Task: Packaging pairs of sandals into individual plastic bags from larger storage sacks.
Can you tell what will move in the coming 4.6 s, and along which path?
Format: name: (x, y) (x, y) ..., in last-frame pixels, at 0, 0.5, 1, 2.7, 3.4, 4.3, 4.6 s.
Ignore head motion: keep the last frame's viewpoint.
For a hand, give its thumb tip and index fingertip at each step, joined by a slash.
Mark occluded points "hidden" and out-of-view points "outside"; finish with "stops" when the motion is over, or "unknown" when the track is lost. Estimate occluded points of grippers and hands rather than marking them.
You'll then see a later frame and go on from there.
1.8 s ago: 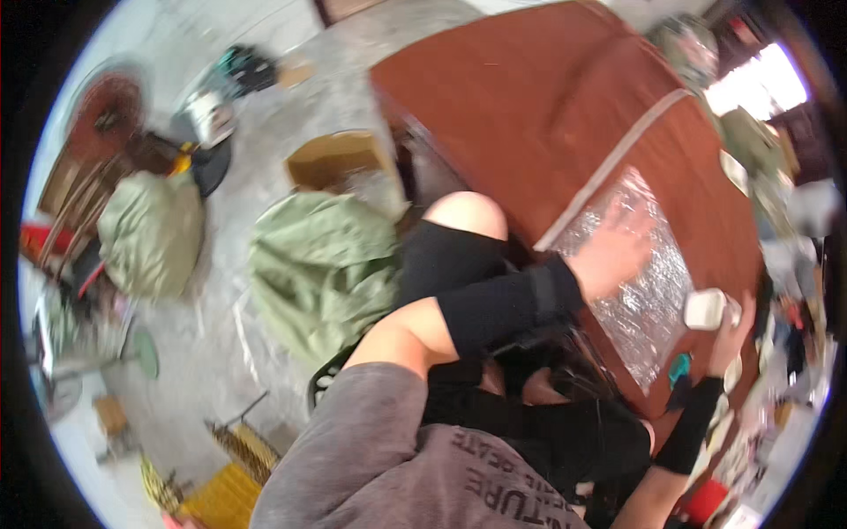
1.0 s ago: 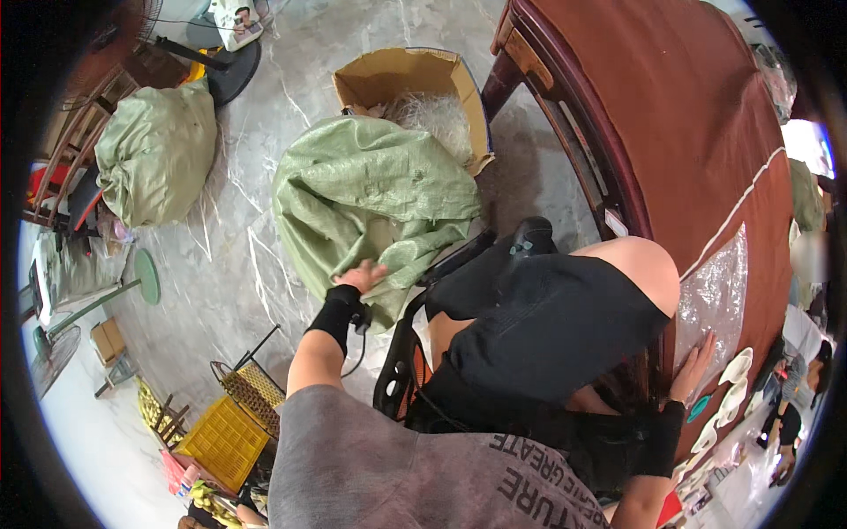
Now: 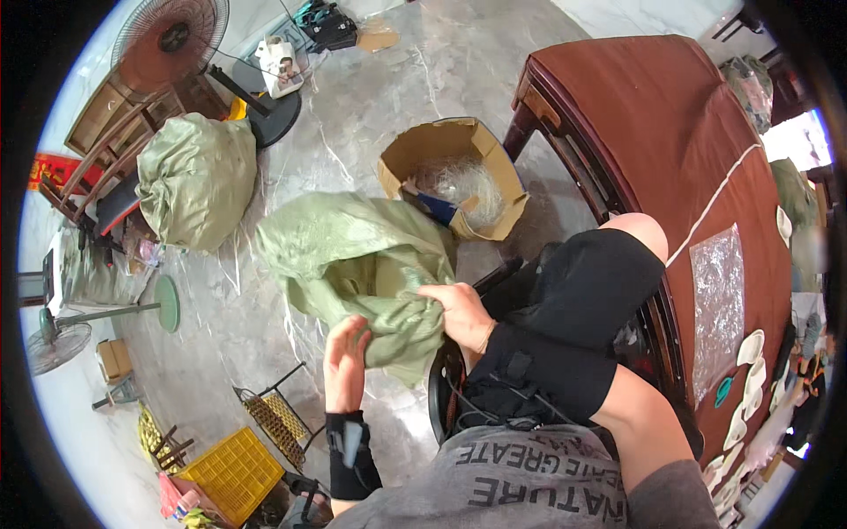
green woven sack: (360, 271) (384, 298) (354, 284) hidden (817, 292) hidden (766, 206)
left hand: (368, 347)/(355, 319) (418, 294)/(417, 283) (355, 270)/(357, 259) unknown
right hand: (425, 312)/(409, 299) (363, 388)/(355, 382) (401, 498)/(363, 491) unknown

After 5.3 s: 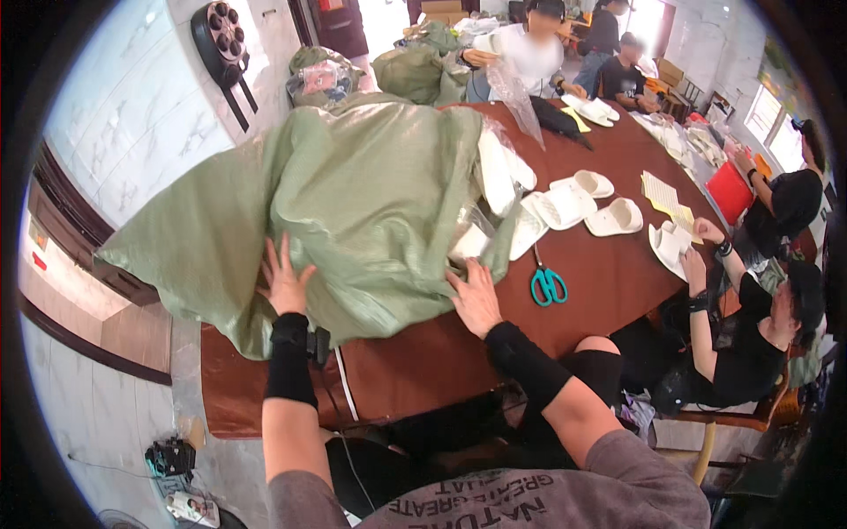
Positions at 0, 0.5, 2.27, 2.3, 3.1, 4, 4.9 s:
green woven sack: (337, 225) (332, 226) (322, 220) (322, 220) (313, 235) stops
pair of white sandals: hidden hidden (473, 328) (469, 334) (442, 345) (437, 349) (444, 352)
clear plastic bag: hidden hidden (475, 319) (471, 324) (454, 342) stops
left hand: (310, 271)/(283, 235) (409, 298)/(398, 265) (388, 320)/(383, 296) (383, 316)/(380, 292) (395, 367)/(382, 345) (399, 361)/(383, 339) (404, 356)/(383, 332)
right hand: (455, 300)/(447, 268) (424, 340)/(423, 313) (504, 373)/(498, 361) (495, 384)/(486, 376) (533, 289)/(527, 283) (495, 315)/(500, 316) (496, 330)/(493, 321)

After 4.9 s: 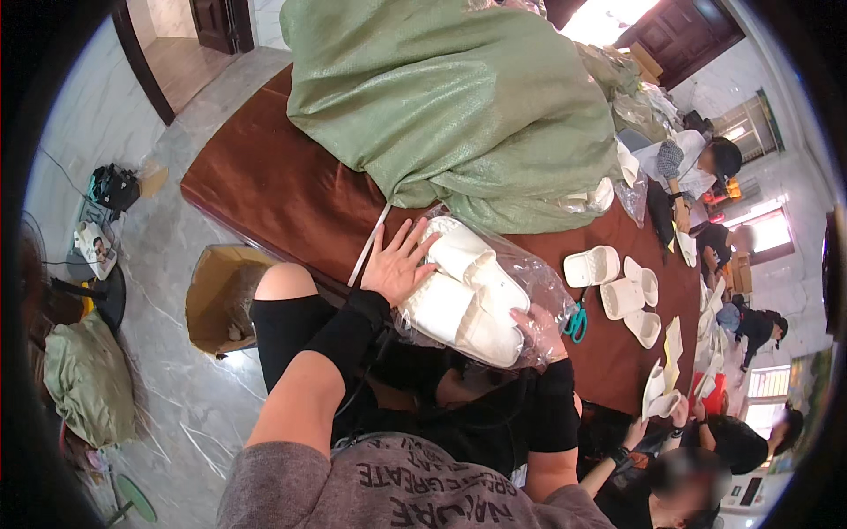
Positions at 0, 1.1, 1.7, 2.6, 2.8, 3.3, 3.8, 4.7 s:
pair of white sandals: (466, 294) (553, 279) (518, 317) (652, 287) stops
clear plastic bag: (483, 291) (445, 295) (463, 293) (489, 290) (489, 290) (489, 290) hidden hidden
pair of white sandals: hidden hidden hidden hidden (605, 198) (604, 212) (483, 298) (476, 308)
clear plastic bag: hidden hidden hidden hidden hidden (615, 217) (501, 306) (485, 311)
right hand: (513, 314)/(513, 305) (608, 327)/(613, 320) (573, 335)/(577, 331) (591, 202)/(590, 196) (580, 194)/(578, 190) (642, 229)/(640, 231) (499, 304)/(485, 295) (575, 317)/(566, 320)

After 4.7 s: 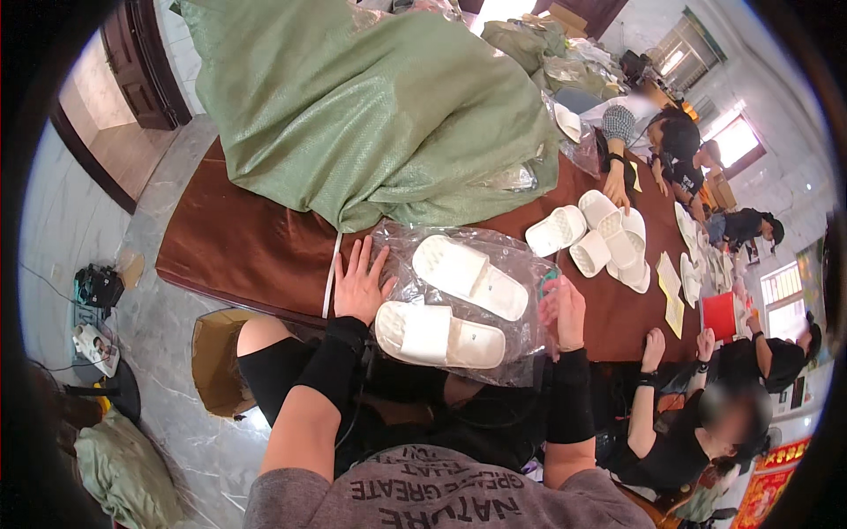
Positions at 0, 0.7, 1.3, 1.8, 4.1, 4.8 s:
pair of white sandals: (454, 304) (458, 300) (445, 284) (431, 277) (624, 240) (613, 262)
clear plastic bag: (463, 304) (468, 296) (458, 284) (439, 276) (464, 284) (464, 284)
left hand: (395, 279)/(386, 246) (395, 278)/(387, 245) (382, 272)/(380, 245) (362, 275)/(360, 271) (381, 274)/(375, 252) (377, 274)/(372, 255)
right hand: (552, 285)/(546, 290) (530, 290)/(528, 277) (491, 262)/(494, 251) (493, 250)/(495, 240) (612, 241)/(622, 235) (583, 152)/(577, 149)

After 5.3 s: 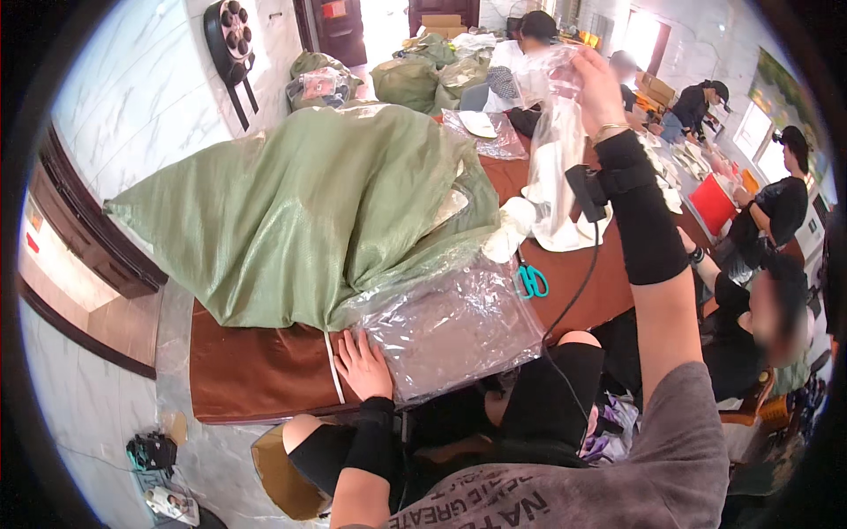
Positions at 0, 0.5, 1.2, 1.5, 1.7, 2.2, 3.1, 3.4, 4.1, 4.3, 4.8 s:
pair of white sandals: (559, 198) (416, 297) (399, 321) (398, 327) (402, 328) (410, 323) (422, 301) (422, 300) (526, 246) (537, 213) (521, 244)
clear plastic bag: (559, 152) (432, 292) (419, 316) (418, 320) (420, 318) (423, 320) (423, 315) (421, 319) (437, 322) stops
left hand: (375, 347)/(360, 331) (379, 348)/(361, 331) (377, 345)/(359, 331) (375, 346)/(357, 332) (377, 346)/(359, 332) (383, 345)/(363, 332) (381, 347)/(361, 331) (367, 345)/(356, 329) (399, 343)/(374, 323) (402, 342)/(376, 321) (399, 348)/(374, 328)
right hand: (574, 58)/(563, 51) (535, 270)/(537, 263) (447, 280)/(449, 273) (448, 284)/(436, 287) (458, 295)/(441, 291) (452, 300)/(444, 295) (465, 291)/(466, 278) (469, 295)/(468, 284) (571, 247)/(578, 236) (584, 246)/(588, 235) (563, 253)/(564, 250)

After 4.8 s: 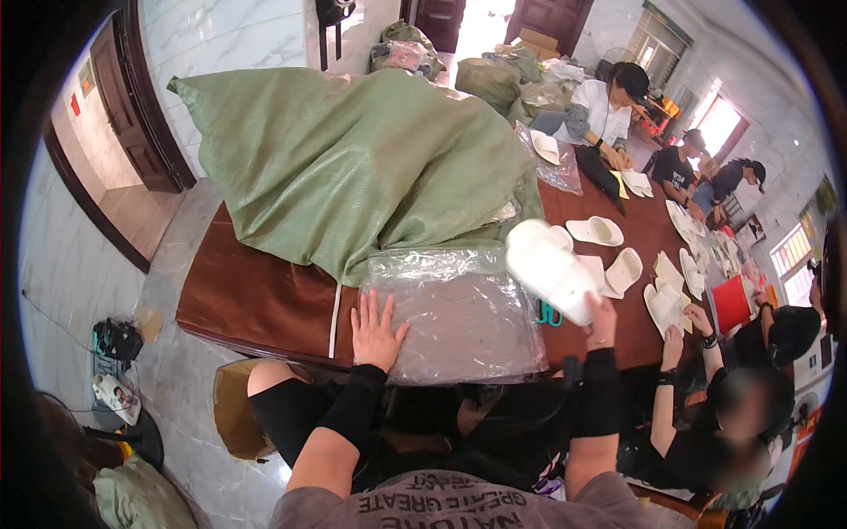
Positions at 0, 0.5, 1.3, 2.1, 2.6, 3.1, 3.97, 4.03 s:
pair of white sandals: (553, 271) (613, 244) (613, 244) (613, 244) hidden hidden hidden hidden
pair of white sandals: hidden hidden (568, 229) (438, 299) (439, 303) (440, 311) (470, 316) (469, 320)
clear plastic bag: hidden hidden (580, 225) (449, 304) (445, 307) (449, 308) (458, 310) (455, 313)
right hand: (589, 294)/(591, 292) (503, 236)/(505, 225) (598, 185)/(597, 184) (520, 290)/(519, 286) (530, 292)/(524, 288) (489, 309)/(495, 294) (514, 300)/(519, 285) (510, 299)/(516, 285)

